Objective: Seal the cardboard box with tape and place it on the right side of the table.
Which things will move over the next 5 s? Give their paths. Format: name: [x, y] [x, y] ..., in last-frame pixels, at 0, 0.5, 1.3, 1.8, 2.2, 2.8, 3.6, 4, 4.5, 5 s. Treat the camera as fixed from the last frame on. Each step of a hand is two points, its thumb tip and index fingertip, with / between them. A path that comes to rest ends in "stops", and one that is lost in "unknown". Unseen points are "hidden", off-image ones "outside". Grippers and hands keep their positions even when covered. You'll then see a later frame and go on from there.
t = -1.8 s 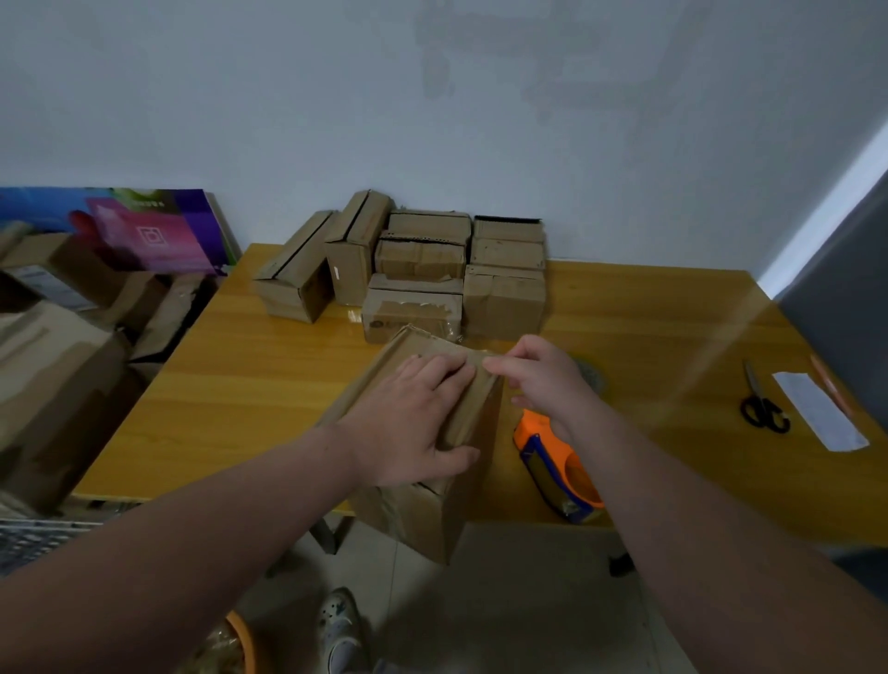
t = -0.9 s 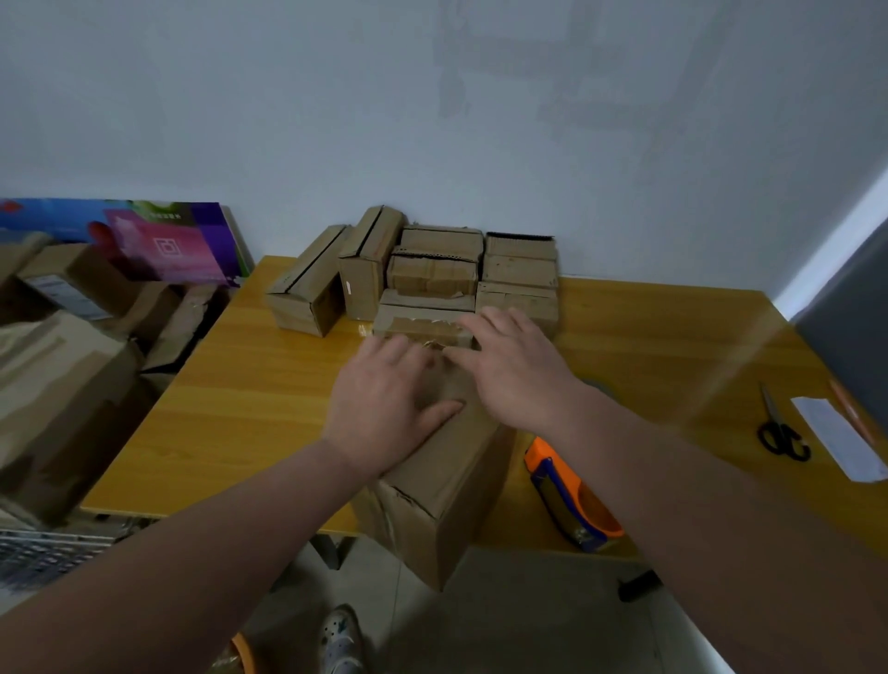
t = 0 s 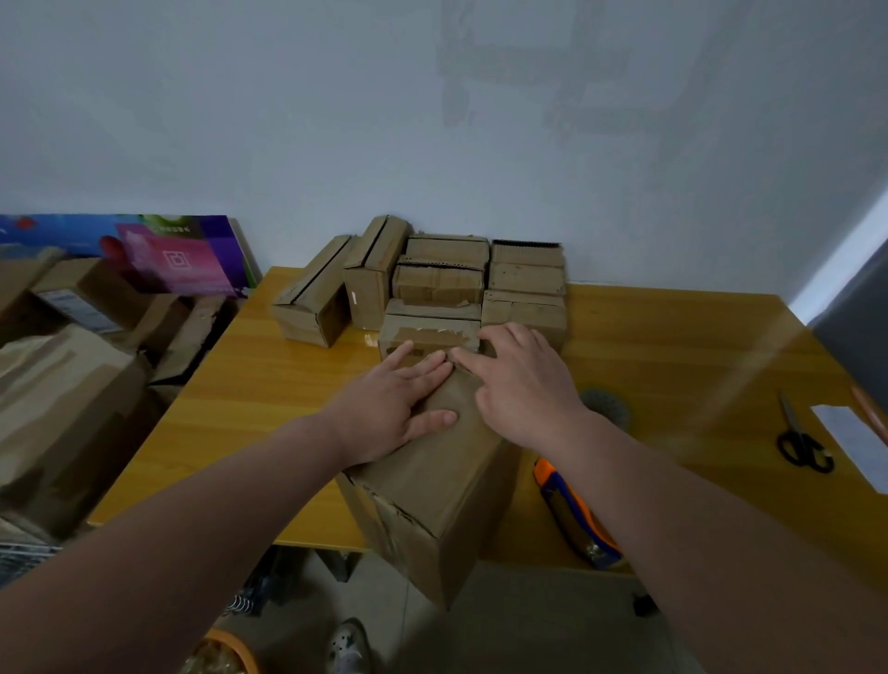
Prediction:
large cardboard box with white sticker: [433, 475] [436, 484] [431, 483] [429, 478] [428, 476] [432, 473] [440, 475] [446, 387] [431, 411] [428, 414]
left hand: [454, 418]/[453, 358] [464, 419]/[464, 391] [446, 452]/[451, 414] [427, 459]/[444, 427] [420, 466]/[439, 430] [427, 469]/[442, 433] [494, 454]/[460, 360] [379, 351]/[385, 354] [349, 374]/[335, 352] [494, 455]/[468, 380]
right hand: [477, 375]/[451, 335] [498, 393]/[518, 350] [488, 516]/[454, 392] [455, 371]/[442, 345] [435, 366]/[414, 370] [427, 359]/[434, 353] [531, 375]/[522, 391] [555, 386]/[545, 403] [543, 451]/[548, 468] [602, 530]/[593, 518]

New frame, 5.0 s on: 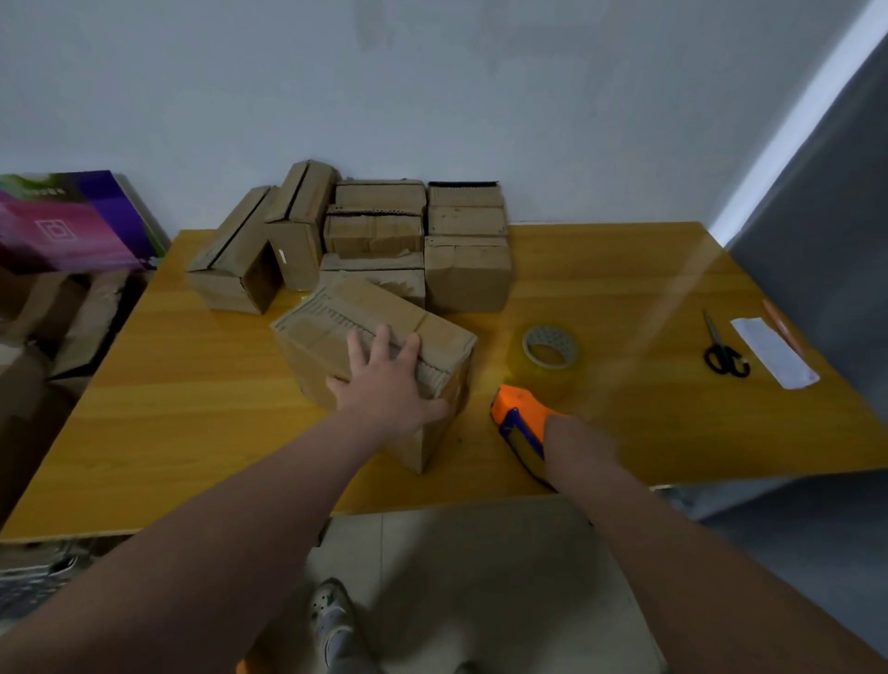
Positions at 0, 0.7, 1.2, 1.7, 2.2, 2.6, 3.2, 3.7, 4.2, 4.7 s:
large cardboard box with white sticker: [377, 368] [435, 361] [431, 373] [431, 373] [431, 373] [431, 373] [432, 368] [445, 365] [456, 368] [452, 372]
orange and blue tape dispenser: [534, 434] [564, 348] [542, 331] [551, 393] [528, 409] [519, 405] [515, 403] [518, 403] [569, 431] [559, 440]
left hand: [451, 401]/[416, 329] [397, 410]/[450, 354] [433, 288]/[448, 334] [345, 349]/[338, 357] [341, 358]/[339, 385] [351, 371]/[350, 395] [371, 374]/[352, 361] [440, 444]/[445, 359] [440, 446]/[452, 360] [434, 426]/[455, 358]
right hand: [559, 457]/[550, 447] [588, 321]/[599, 340] [561, 331]/[559, 307] [555, 364]/[560, 365] [521, 383]/[522, 364] [510, 414]/[499, 352] [512, 410]/[494, 334] [516, 411]/[495, 334] [579, 435]/[535, 379] [573, 420]/[522, 388]

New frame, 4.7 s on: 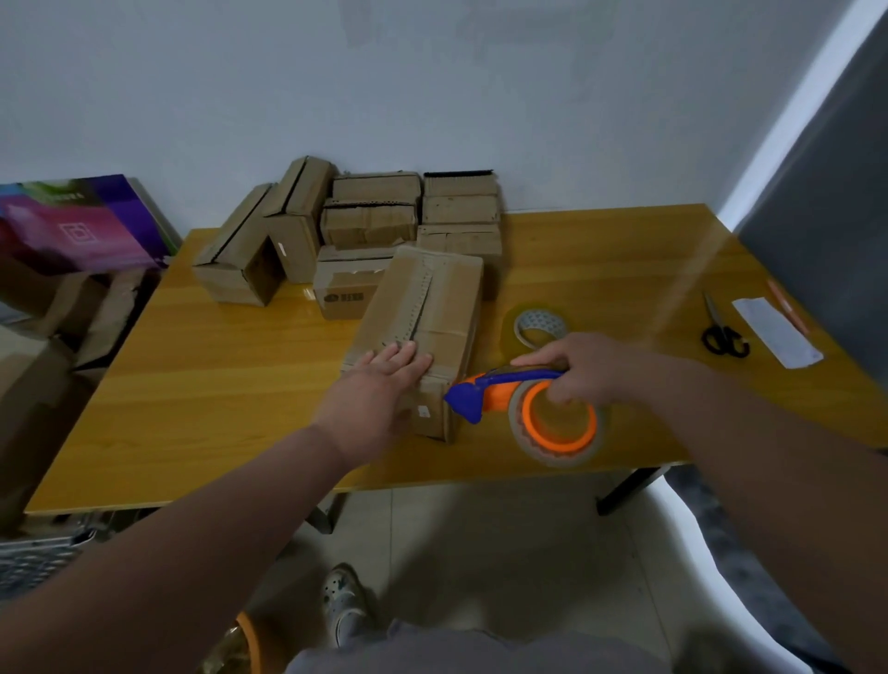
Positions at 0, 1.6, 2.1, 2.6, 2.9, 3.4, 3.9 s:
large cardboard box with white sticker: [416, 342] [387, 340] [366, 390] [376, 383] [369, 361] [345, 348] [350, 346]
orange and blue tape dispenser: [527, 409] [555, 413] [554, 413] [546, 409] [539, 407] [531, 417] [531, 417]
left hand: [415, 402]/[435, 336] [376, 249]/[388, 248] [404, 280]/[415, 288] [454, 317]/[437, 297] [437, 351]/[444, 287] [414, 351]/[418, 317] [441, 321]/[424, 316]
right hand: [549, 394]/[501, 364] [571, 431]/[552, 371] [563, 416]/[541, 356] [577, 442]/[538, 384] [547, 438]/[527, 381] [501, 342]/[498, 325] [455, 305]/[446, 306]

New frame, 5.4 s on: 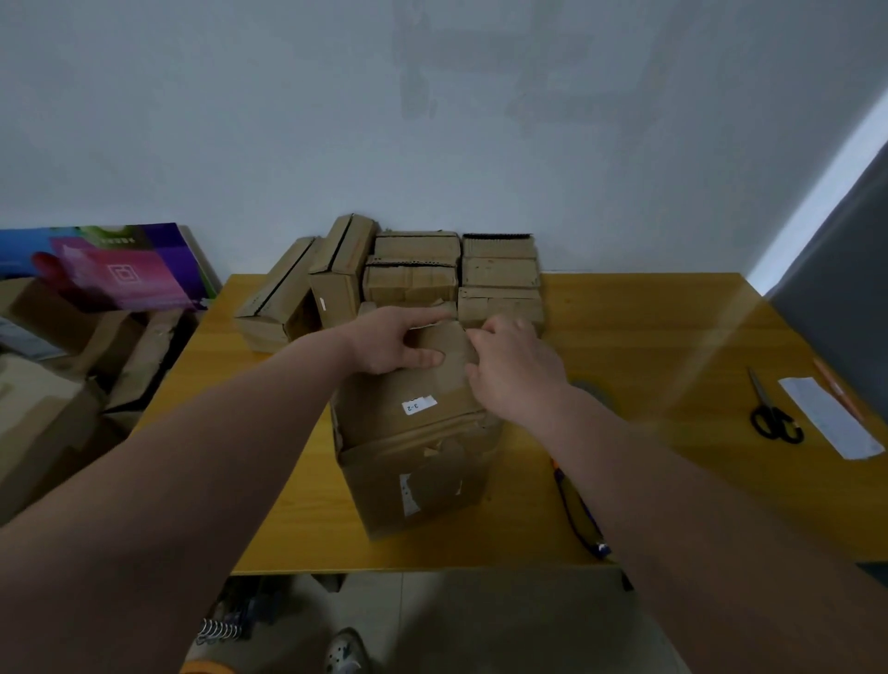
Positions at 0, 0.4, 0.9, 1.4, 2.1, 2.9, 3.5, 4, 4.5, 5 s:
large cardboard box with white sticker: [416, 428] [418, 429] [416, 444] [414, 452] [409, 460] [411, 445] [410, 441] [415, 444] [418, 449] [369, 407]
left hand: [444, 359]/[449, 311] [442, 356]/[457, 319] [432, 355]/[444, 328] [442, 402]/[436, 350] [437, 408]/[431, 367] [412, 399]/[421, 387] [412, 405]/[420, 389] [419, 410]/[423, 392] [436, 410]/[433, 372] [322, 336]/[283, 333]
right hand: [469, 361]/[466, 332] [466, 362]/[465, 321] [487, 338]/[498, 291] [465, 470]/[488, 367] [473, 480]/[450, 375] [457, 325]/[453, 297] [411, 323]/[412, 296] [423, 322]/[420, 296] [463, 369]/[466, 333] [464, 415]/[468, 422]

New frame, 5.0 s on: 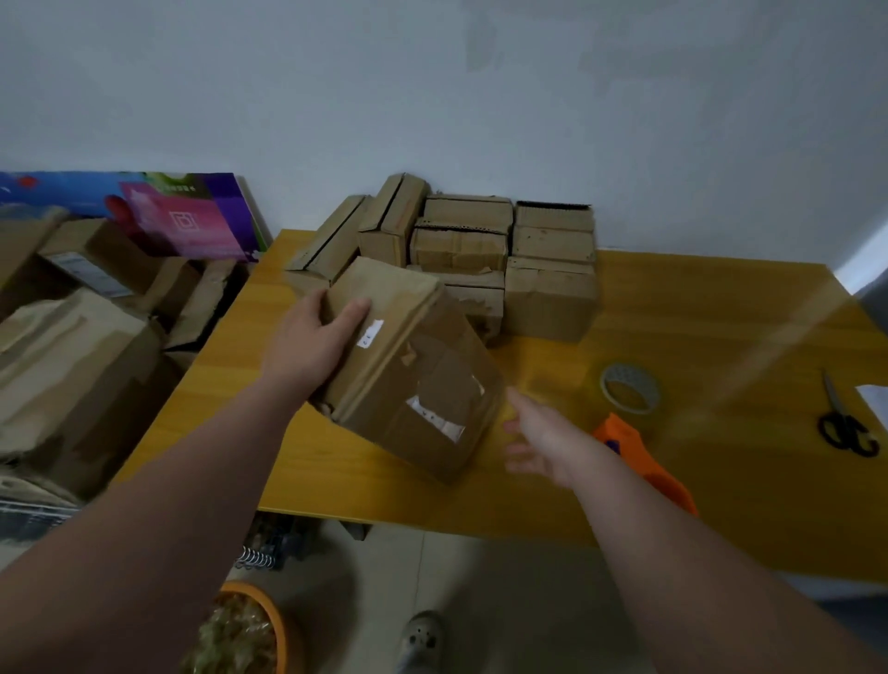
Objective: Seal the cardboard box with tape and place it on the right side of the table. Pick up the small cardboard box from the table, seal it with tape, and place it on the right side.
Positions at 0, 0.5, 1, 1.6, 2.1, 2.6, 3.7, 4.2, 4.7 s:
large cardboard box with white sticker: [411, 368] [477, 342] [487, 441] [479, 432] [605, 353] [793, 287] [862, 265] [846, 270] [846, 270]
orange and blue tape dispenser: [644, 464] [644, 464] [644, 464] [644, 464] [644, 464] [644, 464] [644, 464] [644, 464] [632, 480]
small cardboard box: [549, 297] [549, 297] [549, 297] [549, 297] [549, 297] [549, 297] [549, 297] [556, 316] [533, 369]
left hand: [370, 292]/[331, 287] [414, 319]/[426, 277] [440, 376]/[441, 315] [447, 331]/[431, 346] [532, 225]/[531, 238] [717, 202]/[706, 210] [701, 215]/[690, 216] [561, 340]/[571, 276] [528, 383]/[538, 317]
right hand: [505, 387]/[507, 395] [535, 271]/[511, 311] [510, 407]/[508, 359] [404, 427]/[501, 348] [571, 292]/[648, 245] [790, 243]/[862, 194] [779, 233]/[805, 208] [645, 322]/[657, 309] [609, 448]/[650, 465]

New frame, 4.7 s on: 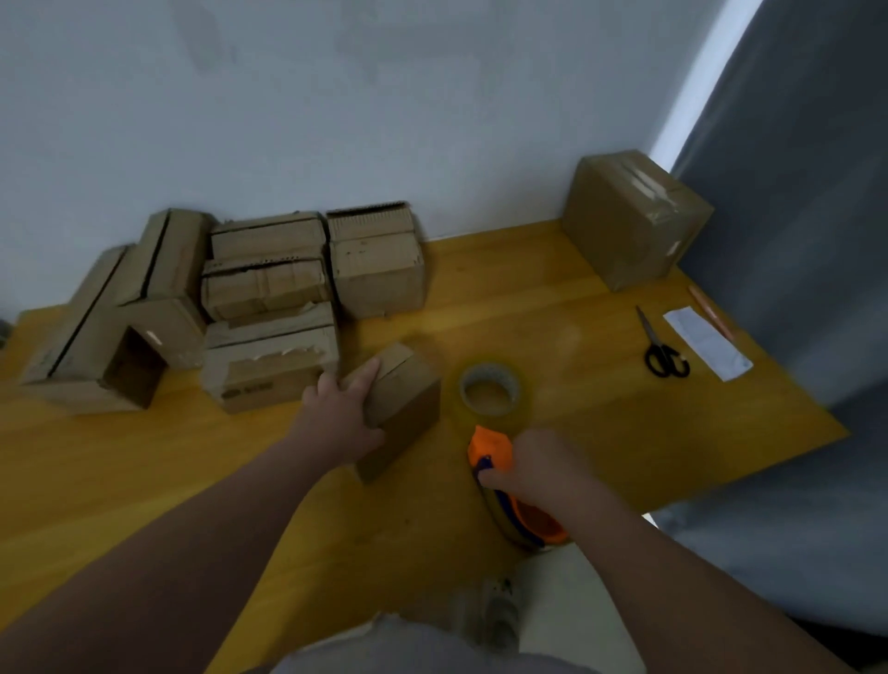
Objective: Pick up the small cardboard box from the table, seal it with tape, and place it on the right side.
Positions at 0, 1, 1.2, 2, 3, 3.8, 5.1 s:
orange and blue tape dispenser: [513, 489] [416, 380] [377, 383] [405, 397] [412, 426] [405, 426] [498, 452]
small cardboard box: [388, 407] [367, 463] [363, 468] [351, 492] [351, 492] [355, 486] [343, 475]
left hand: [385, 429]/[375, 352] [331, 486]/[349, 422] [318, 487]/[349, 435] [298, 408]/[322, 429] [277, 456]/[283, 482] [344, 479]/[333, 441] [357, 482]/[336, 398]
right hand: [482, 472]/[522, 477] [402, 413]/[426, 353] [375, 420]/[381, 357] [420, 442]/[408, 382] [429, 442]/[393, 377] [418, 438]/[387, 378] [508, 464]/[478, 399]

